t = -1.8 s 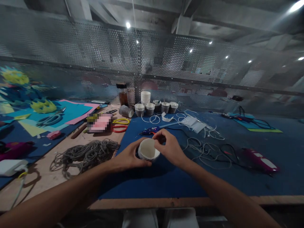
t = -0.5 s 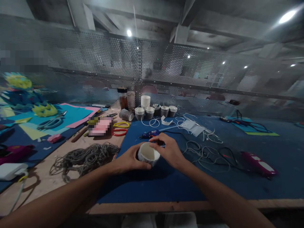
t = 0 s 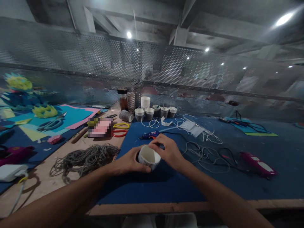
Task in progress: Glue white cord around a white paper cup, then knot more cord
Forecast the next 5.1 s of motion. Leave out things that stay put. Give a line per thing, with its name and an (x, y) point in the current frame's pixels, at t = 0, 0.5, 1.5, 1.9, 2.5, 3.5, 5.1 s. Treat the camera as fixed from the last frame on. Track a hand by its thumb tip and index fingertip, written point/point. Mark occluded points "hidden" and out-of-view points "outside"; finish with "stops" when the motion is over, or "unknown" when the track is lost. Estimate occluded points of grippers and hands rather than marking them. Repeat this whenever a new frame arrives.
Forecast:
white paper cup wrapped in grey cord: (149, 157) (149, 159) (150, 161) (148, 156) (131, 135) (137, 139) (139, 141)
paper cup wrapped in grey cord: (126, 116) (126, 116) (126, 116) (126, 116) (126, 116) (143, 112) (182, 110)
left hand: (151, 172)/(154, 155) (151, 173)/(154, 158) (150, 176)/(154, 160) (150, 170)/(153, 153) (138, 140)/(132, 128) (143, 144)/(139, 134) (146, 146)/(140, 135)
right hand: (151, 145)/(151, 147) (151, 147)/(151, 149) (149, 148)/(147, 148) (152, 137)/(147, 138) (120, 120)/(123, 113) (145, 114)/(142, 113) (178, 111)/(184, 109)

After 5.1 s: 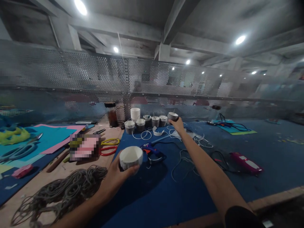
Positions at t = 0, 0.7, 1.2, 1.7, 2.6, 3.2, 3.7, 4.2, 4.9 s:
white paper cup wrapped in grey cord: (131, 158) (131, 159) (131, 157) (131, 157) (140, 167) (134, 159) (135, 160) stops
paper cup wrapped in grey cord: (173, 118) (172, 119) (171, 121) (169, 124) stops
left hand: (138, 163)/(131, 151) (138, 163)/(131, 151) (138, 163)/(131, 150) (140, 166)/(134, 149) (145, 182)/(142, 155) (138, 170)/(140, 153) (138, 169)/(143, 156) (140, 170)/(143, 157) (142, 174)/(141, 155)

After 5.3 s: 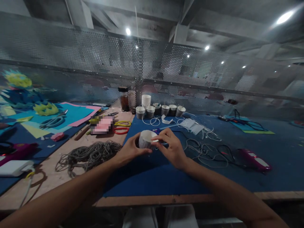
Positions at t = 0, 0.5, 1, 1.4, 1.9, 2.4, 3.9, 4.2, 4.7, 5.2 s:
left hand: (153, 151)/(150, 136) (153, 151)/(150, 136) (154, 151)/(150, 136) (154, 151)/(149, 134) (151, 143)/(149, 134) (151, 143)/(147, 133) (142, 133)/(155, 137) (143, 135)/(154, 136) (144, 135)/(151, 132) (145, 140)/(149, 132)
right hand: (155, 143)/(152, 140) (154, 142)/(151, 141) (152, 143)/(152, 144) (153, 141)/(152, 141) (156, 140)/(155, 139) (156, 139)/(154, 137) (162, 133)/(160, 135) (161, 133)/(159, 133) stops

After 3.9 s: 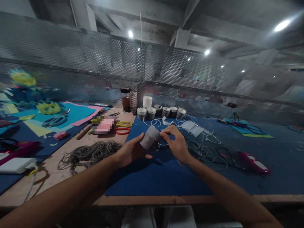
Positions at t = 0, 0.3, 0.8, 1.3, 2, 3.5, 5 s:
left hand: (144, 133)/(156, 138) (145, 135)/(155, 137) (146, 135)/(152, 133) (147, 140)/(151, 132) (151, 144)/(149, 130) (153, 147)/(150, 133) (154, 149)/(149, 132)
right hand: (163, 133)/(162, 136) (163, 134)/(161, 133) (163, 134)/(160, 135) (163, 134)/(161, 133) (162, 134)/(160, 133) (156, 141)/(156, 142) (167, 133)/(160, 133)

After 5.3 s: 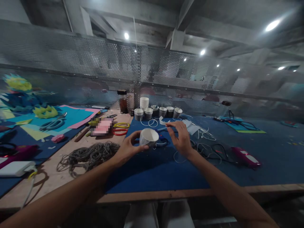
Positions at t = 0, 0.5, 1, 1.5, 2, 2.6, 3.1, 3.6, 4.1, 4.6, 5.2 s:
white paper cup wrapped in grey cord: (149, 138) (132, 147) (137, 157) (139, 159) (131, 149) (135, 121) stops
scissors with red and yellow handles: (119, 129) (119, 129) (119, 129) (119, 129) (119, 129) (119, 129) (119, 129) (119, 129) (119, 129) (114, 131) (135, 139)
left hand: (148, 146)/(146, 133) (135, 151)/(129, 138) (141, 167)/(135, 146) (144, 168)/(137, 146) (135, 153)/(129, 137) (139, 124)/(133, 116) (119, 124)/(112, 117) (109, 134)/(93, 126) (106, 133)/(93, 123) (104, 128)/(88, 120) (105, 133)/(92, 125)
right hand: (169, 130)/(167, 126) (191, 147)/(186, 142) (189, 168)/(185, 166) (190, 170)/(186, 168) (190, 173)/(186, 172) (188, 173)/(185, 171) (188, 174)/(185, 171) (153, 163)/(150, 162) (117, 132)/(118, 129) (114, 133)/(114, 128) (139, 140)/(139, 138)

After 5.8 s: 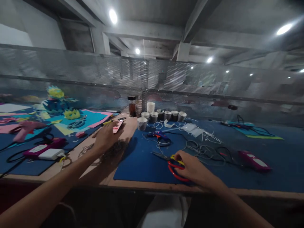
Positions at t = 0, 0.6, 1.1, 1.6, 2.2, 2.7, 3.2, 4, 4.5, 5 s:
thin white cord: (212, 138) (212, 138) (212, 138) (212, 138) (214, 138) (215, 138) (229, 138) (185, 138) (181, 141) (176, 138)
left hand: (124, 130)/(120, 123) (162, 138)/(161, 133) (159, 139)/(158, 134) (158, 138)/(158, 134) (156, 137)/(157, 133) (156, 137)/(157, 134) (156, 137)/(157, 134) (176, 134)/(177, 130) (174, 132)/(174, 131) (178, 145)/(179, 143)
right hand: (178, 167)/(175, 160) (180, 166)/(179, 157) (220, 137)/(221, 135) unknown

